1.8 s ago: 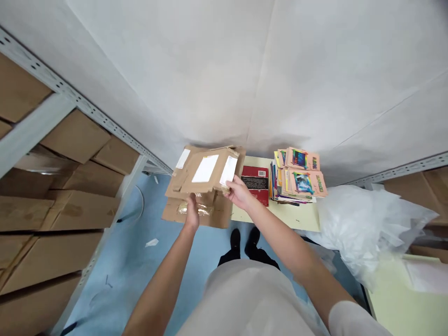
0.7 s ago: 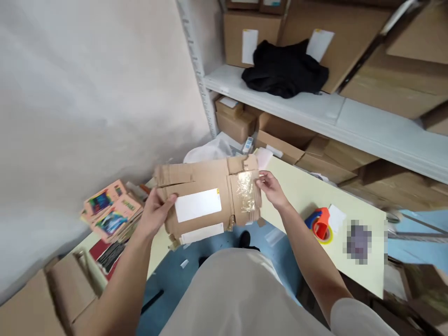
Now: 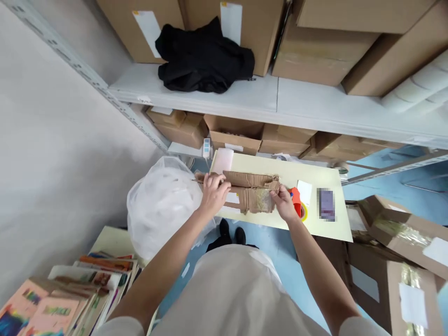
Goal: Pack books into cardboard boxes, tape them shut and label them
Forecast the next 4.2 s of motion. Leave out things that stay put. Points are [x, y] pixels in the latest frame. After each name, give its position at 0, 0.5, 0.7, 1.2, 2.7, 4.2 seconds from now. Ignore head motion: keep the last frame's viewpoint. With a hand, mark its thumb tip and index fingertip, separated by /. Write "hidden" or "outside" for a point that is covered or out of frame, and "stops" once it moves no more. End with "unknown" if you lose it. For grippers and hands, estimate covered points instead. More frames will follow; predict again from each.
small brown cardboard box with white labels: [244, 192] [245, 178] [253, 178] [271, 180] [268, 185] [263, 191]
left hand: [228, 188]/[231, 187] [242, 202]/[245, 203] [247, 198]/[246, 191] [236, 183]/[237, 185] [242, 224]/[245, 186] [244, 196]/[231, 181]

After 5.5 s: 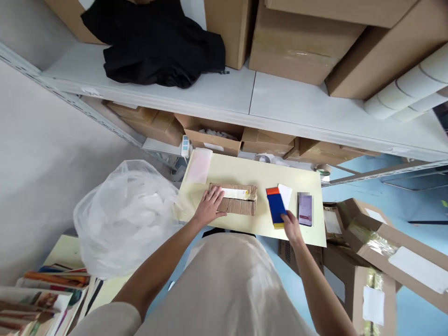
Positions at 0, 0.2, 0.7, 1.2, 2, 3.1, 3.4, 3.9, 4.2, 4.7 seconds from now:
small brown cardboard box with white labels: [233, 199] [227, 203] [218, 211] [218, 211] [218, 211] [231, 199] [238, 196] [244, 191] [251, 190] [246, 195]
blue and orange tape dispenser: [277, 206] [263, 197] [246, 199] [248, 200] [253, 201] [255, 205] [287, 210] [271, 205] [283, 206] [272, 206]
left hand: [227, 214]/[224, 192] [226, 215]/[225, 193] [225, 191]/[227, 185] [230, 190]/[230, 194] [205, 183]/[206, 186] [219, 211]/[230, 186] [218, 209]/[226, 188] [242, 220]/[246, 188] [251, 213]/[259, 193] [250, 214]/[255, 206]
right hand: [280, 211]/[278, 212] [280, 193]/[282, 205] [257, 191]/[266, 201] [260, 193]/[270, 203] [263, 195]/[274, 206] [262, 200]/[272, 210] [288, 205]/[297, 215] [273, 201]/[280, 209] [283, 203]/[291, 210] [267, 201]/[275, 207]

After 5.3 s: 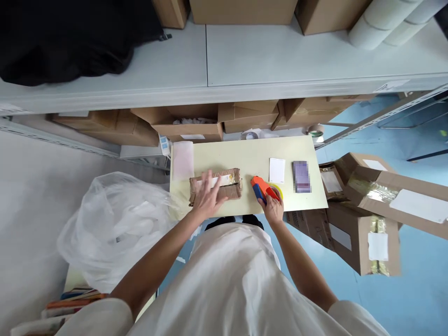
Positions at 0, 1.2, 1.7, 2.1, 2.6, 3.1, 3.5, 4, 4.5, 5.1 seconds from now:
small brown cardboard box with white labels: [216, 187] [217, 184] [218, 177] [224, 182] [225, 182] [221, 188] [220, 184] [220, 183] [219, 175] [221, 177]
left hand: [226, 197]/[220, 176] [193, 176]/[204, 179] [189, 191]/[202, 185] [208, 183]/[205, 181] [212, 191]/[207, 182] [210, 211]/[209, 213] [209, 204]/[202, 184] [209, 199]/[195, 170] [209, 198]/[197, 164] [184, 169]/[175, 168]

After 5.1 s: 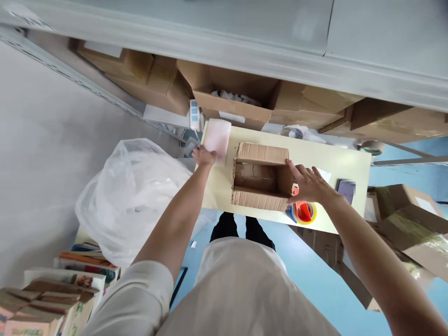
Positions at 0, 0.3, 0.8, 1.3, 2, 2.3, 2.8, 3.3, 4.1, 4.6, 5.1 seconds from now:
small brown cardboard box with white labels: [261, 176] [259, 176] [260, 182] [263, 182] [260, 179] [261, 185] [263, 182] [263, 184] [264, 183] [263, 189] [265, 192]
blue and orange tape dispenser: [302, 209] [302, 209] [302, 209] [302, 209] [302, 209] [302, 209] [302, 209] [302, 209] [301, 202] [292, 189] [297, 186]
pink foam-wrapped book: [216, 140] [218, 140] [256, 144] [267, 185] [256, 179] [256, 179] [256, 179] hidden hidden hidden hidden
left hand: [215, 153]/[204, 149] [212, 154]/[206, 144] [219, 155]/[224, 142] [250, 179]/[258, 171] [233, 198]/[234, 174] [235, 195]/[237, 188] [234, 184]/[232, 185] [240, 187]/[234, 168] [249, 197]/[246, 170] [251, 201]/[248, 175] [268, 176]/[267, 173]
right hand: [285, 201]/[289, 160] [283, 200]/[287, 161] [284, 202]/[285, 162] [285, 204]/[287, 163] [293, 205]/[287, 180] [286, 204]/[283, 190] [284, 191]/[303, 160] [284, 189]/[278, 180] [298, 207]/[299, 209] [301, 181]/[315, 193] [304, 178]/[313, 189]

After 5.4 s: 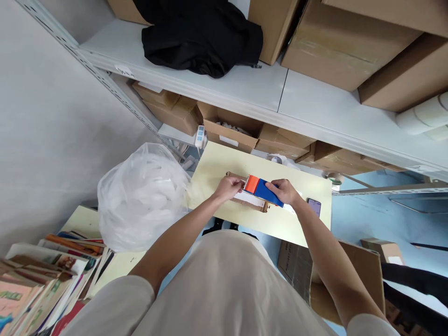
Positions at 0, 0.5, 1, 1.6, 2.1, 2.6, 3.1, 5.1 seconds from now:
small brown cardboard box with white labels: [246, 196] [246, 196] [246, 196] [249, 193] [242, 190] [242, 191] [240, 191] [245, 182]
blue and orange tape dispenser: [264, 190] [273, 197] [272, 197] [293, 204] [282, 203] [293, 211] [282, 212] [285, 219]
left hand: [243, 183]/[243, 187] [219, 178]/[216, 182] [225, 183]/[220, 173] [235, 201]/[248, 180] [257, 217]/[265, 189] [261, 212]/[270, 197] [262, 221]/[264, 204] [227, 180]/[225, 171]
right hand: [266, 183]/[276, 193] [272, 190]/[281, 201] [271, 190]/[279, 201] [289, 199]/[299, 211] [277, 198]/[283, 208] [287, 207]/[294, 213] [274, 205]/[276, 210] [263, 191]/[266, 184]

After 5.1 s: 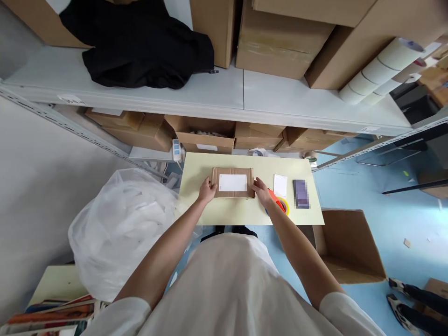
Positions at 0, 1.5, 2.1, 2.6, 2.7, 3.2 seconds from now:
small brown cardboard box with white labels: [233, 182] [216, 187] [216, 187] [215, 188] [216, 187] [228, 179]
blue and orange tape dispenser: [279, 204] [268, 206] [247, 222] [253, 212] [256, 200] [254, 175]
left hand: [215, 185]/[211, 178] [260, 187]/[255, 185] [243, 187]/[242, 179] [233, 180]/[231, 174] [231, 178]/[230, 171] [242, 173]/[245, 163]
right hand: [252, 185]/[253, 178] [274, 206]/[266, 212] [252, 217]/[246, 219] [257, 205]/[250, 205] [261, 194]/[252, 194] [261, 168]/[254, 169]

